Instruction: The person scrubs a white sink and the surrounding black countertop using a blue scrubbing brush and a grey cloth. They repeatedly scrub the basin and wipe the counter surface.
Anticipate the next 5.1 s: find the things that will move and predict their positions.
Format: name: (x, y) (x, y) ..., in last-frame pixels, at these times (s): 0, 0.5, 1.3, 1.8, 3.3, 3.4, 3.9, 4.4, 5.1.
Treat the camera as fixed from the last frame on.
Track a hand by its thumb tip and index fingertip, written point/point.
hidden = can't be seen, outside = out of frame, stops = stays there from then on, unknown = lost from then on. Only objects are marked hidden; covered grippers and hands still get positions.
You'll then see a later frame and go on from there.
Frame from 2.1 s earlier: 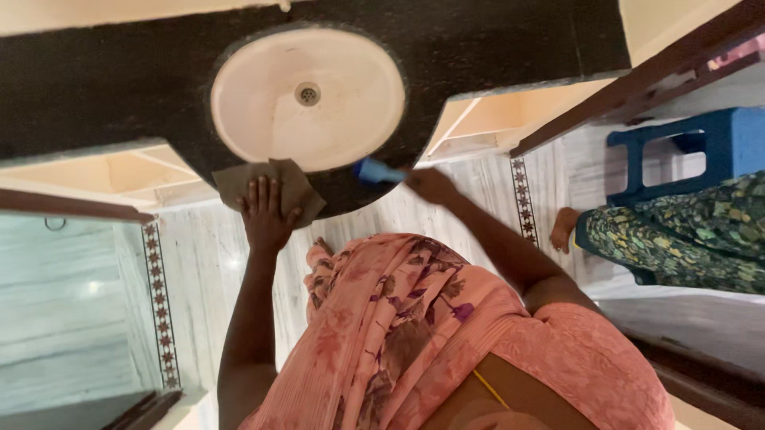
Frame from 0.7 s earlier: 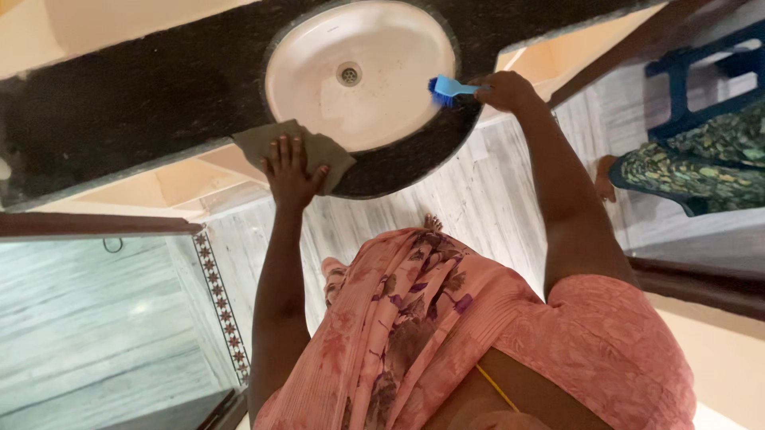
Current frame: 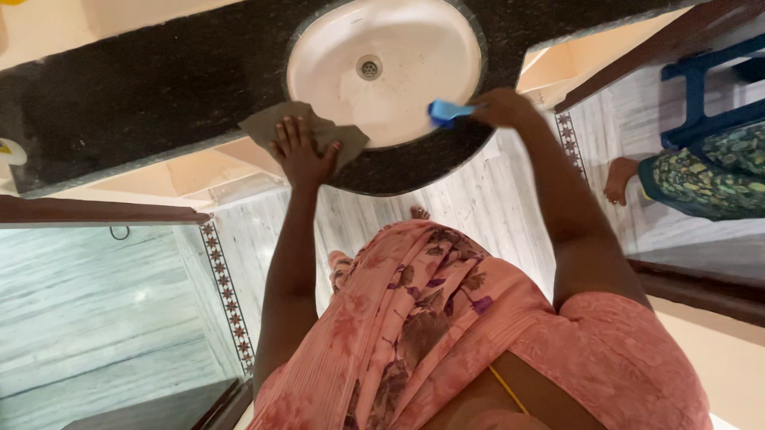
blue scrubbing brush: (452, 111) (342, 150) (383, 136) (469, 102) (489, 70) (478, 81) (435, 128) (391, 128) (343, 163)
grey cloth: (302, 135) (299, 155) (316, 152) (370, 126) (436, 141) (405, 160) (357, 162) (330, 123) (311, 183)
left hand: (333, 143)/(297, 118) (326, 169)/(300, 154) (354, 153)/(347, 133) (398, 133)/(388, 119) (444, 155)/(445, 132) (416, 174)/(418, 153) (395, 158)/(375, 142) (372, 131)/(332, 103) (341, 182)/(313, 167)
right hand: (471, 115)/(468, 106) (366, 153)/(361, 146) (400, 134)/(401, 133) (489, 103)/(486, 98) (511, 82)/(509, 73) (493, 88)/(490, 85) (460, 118)/(457, 114) (408, 137)/(404, 129) (370, 169)/(361, 157)

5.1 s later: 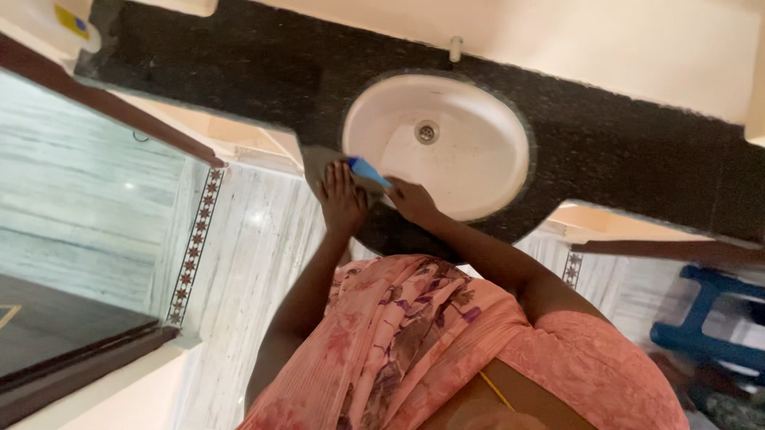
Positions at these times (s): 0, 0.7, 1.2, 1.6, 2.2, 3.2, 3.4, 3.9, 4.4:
blue scrubbing brush: (371, 174) (362, 175) (329, 115) (327, 120) (337, 134) (314, 128) (253, 88) (377, 121) (200, 88)
grey cloth: (336, 176) (335, 172) (299, 117) (304, 119) (306, 134) (282, 130) (224, 100) (330, 134) (178, 105)
left hand: (361, 188)/(345, 164) (357, 197)/(339, 166) (315, 128)/(302, 100) (315, 138)/(304, 107) (329, 153)/(308, 123) (311, 149)/(286, 122) (262, 117)/(228, 86) (348, 150)/(335, 118) (221, 103)/(168, 89)
right hand: (389, 191)/(388, 178) (380, 195)/(378, 183) (341, 133)/(342, 124) (339, 136)/(340, 127) (353, 148)/(353, 142) (330, 138)/(330, 132) (273, 102)/(273, 97) (394, 131)/(398, 122) (214, 99)/(216, 89)

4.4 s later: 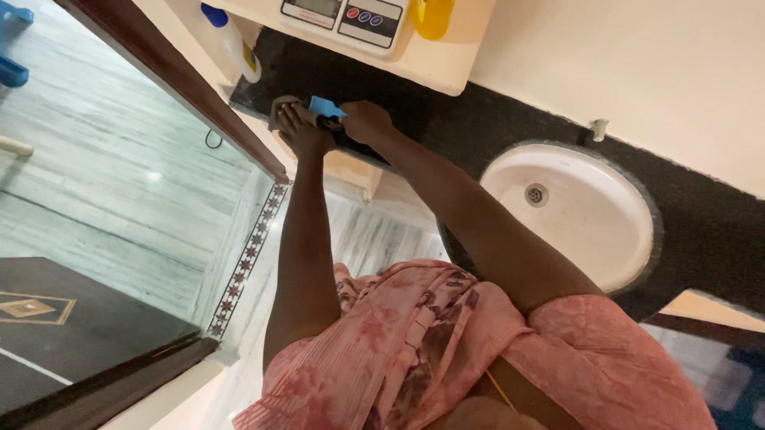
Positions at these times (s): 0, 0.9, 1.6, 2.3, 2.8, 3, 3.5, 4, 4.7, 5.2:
blue scrubbing brush: (329, 109) (345, 82) (363, 89) (482, 110) (559, 125) (510, 153) (529, 137) (619, 158) (567, 159) (554, 145)
grey cloth: (296, 118) (286, 109) (333, 113) (419, 141) (413, 121) (457, 131) (471, 179) (459, 142) (436, 182) (453, 179)
left hand: (335, 122)/(290, 103) (329, 117)/(308, 114) (369, 120)/(353, 93) (447, 148)/(439, 126) (447, 129)/(432, 98) (478, 140)/(464, 114) (482, 208)/(473, 172) (479, 159)/(469, 130) (449, 207)/(432, 179) (485, 199)/(470, 164)
right hand: (340, 121)/(341, 111) (359, 100)/(359, 89) (371, 107)/(373, 92) (484, 117)/(485, 113) (563, 143)/(567, 139) (522, 172)/(524, 159) (534, 159)/(537, 147) (620, 181)/(627, 173) (585, 171)/(584, 167) (565, 161)/(567, 153)

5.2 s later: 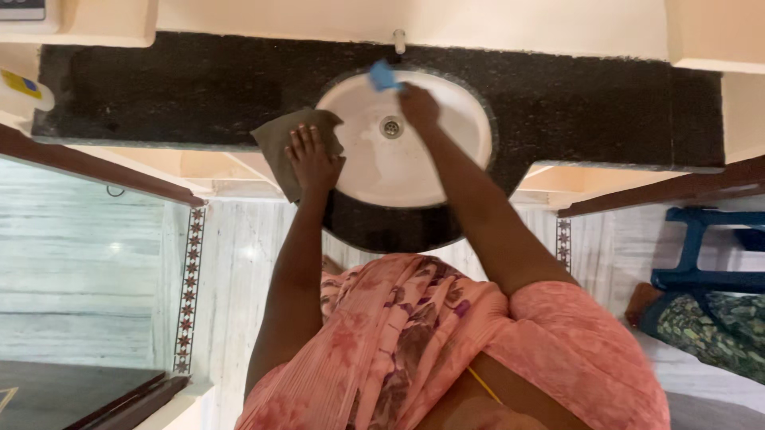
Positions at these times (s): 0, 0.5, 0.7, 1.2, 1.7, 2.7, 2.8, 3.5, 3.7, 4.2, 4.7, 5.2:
blue scrubbing brush: (385, 79) (473, 85) (428, 61) (542, 118) (438, 183) (463, 181) (435, 184) (453, 202) (493, 190) (512, 185) (604, 94) (596, 74)
grey cloth: (299, 147) (283, 116) (296, 106) (298, 146) (377, 195) (335, 164) (368, 176) (390, 193) (428, 207) (463, 201) (550, 123) (559, 105)
left hand: (340, 155)/(310, 127) (311, 119)/(282, 96) (326, 120)/(299, 85) (327, 156)/(307, 130) (389, 204)/(389, 180) (351, 185)/(349, 160) (375, 206)/(377, 183) (406, 226)/(403, 198) (447, 235)/(439, 199) (481, 219)/(483, 189) (575, 143)/(562, 110) (593, 122)/(583, 89)
right hand: (400, 91)/(402, 83) (491, 94)/(496, 82) (444, 74)/(450, 65) (545, 134)/(555, 134) (453, 197)/(459, 188) (475, 197)/(479, 185) (450, 206)/(455, 194) (475, 217)/(480, 210) (507, 208)/(512, 198) (530, 204)/(531, 192) (609, 115)/(612, 109) (604, 99)/(605, 93)

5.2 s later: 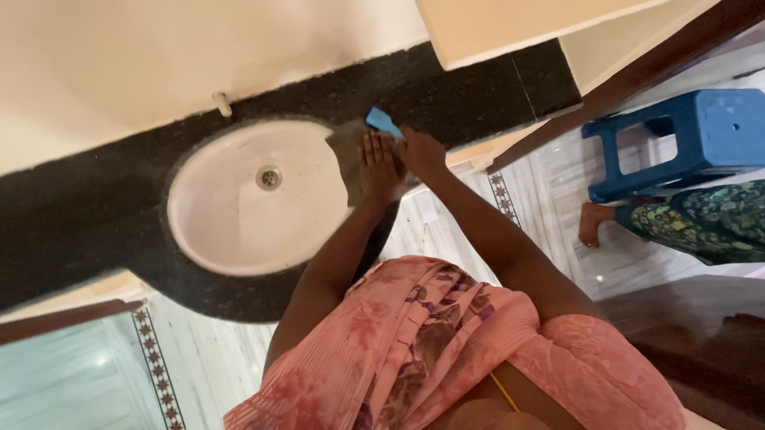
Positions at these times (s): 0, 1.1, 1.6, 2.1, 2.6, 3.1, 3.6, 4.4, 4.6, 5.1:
blue scrubbing brush: (384, 122) (428, 115) (408, 112) (450, 91) (555, 58) (610, 39) (446, 128) (373, 153) (343, 179) (312, 182)
grey cloth: (368, 156) (340, 119) (383, 149) (387, 121) (449, 102) (541, 87) (362, 155) (279, 272) (259, 293) (314, 218)
left hand: (405, 162)/(382, 136) (375, 115)/(333, 100) (419, 146)/(380, 128) (420, 101)/(379, 89) (485, 62)/(451, 43) (569, 96)/(553, 66) (403, 142)/(368, 130) (300, 291)/(280, 265) (299, 302)/(253, 286) (341, 218)/(319, 192)
right hand: (399, 143)/(401, 135) (444, 125)/(445, 117) (428, 122)/(427, 110) (471, 102)/(471, 91) (574, 73)/(574, 62) (624, 60)/(622, 45) (470, 144)/(459, 129) (395, 160)/(386, 146) (367, 183)/(357, 169) (335, 191)/(326, 176)

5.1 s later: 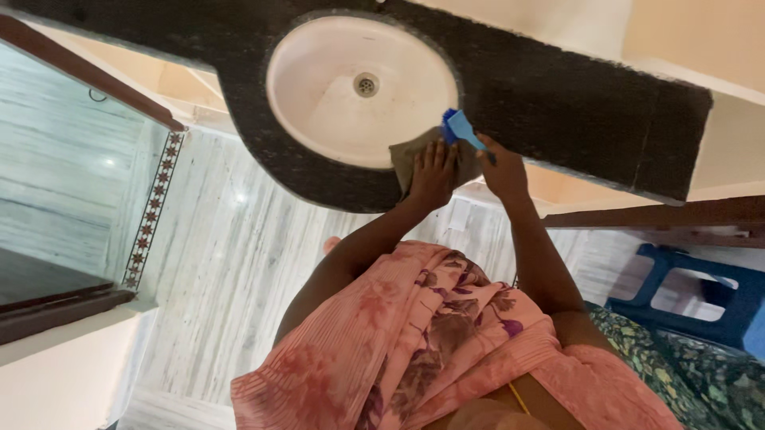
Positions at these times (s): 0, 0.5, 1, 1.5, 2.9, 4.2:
blue scrubbing brush: (464, 130) (405, 155) (443, 146) (349, 156) (356, 141) (371, 158)
grey cloth: (430, 161) (295, 141) (387, 170) (283, 135) (270, 109) (300, 136)
left hand: (451, 176)/(452, 143) (315, 176)/(315, 130) (398, 191)/(395, 161) (305, 140)/(289, 117) (297, 129)/(286, 102) (329, 161)/(318, 130)
right hand: (478, 151)/(478, 133) (423, 169)/(420, 155) (464, 150)/(457, 140) (371, 167)/(365, 153) (374, 146)/(369, 138) (388, 169)/(386, 159)

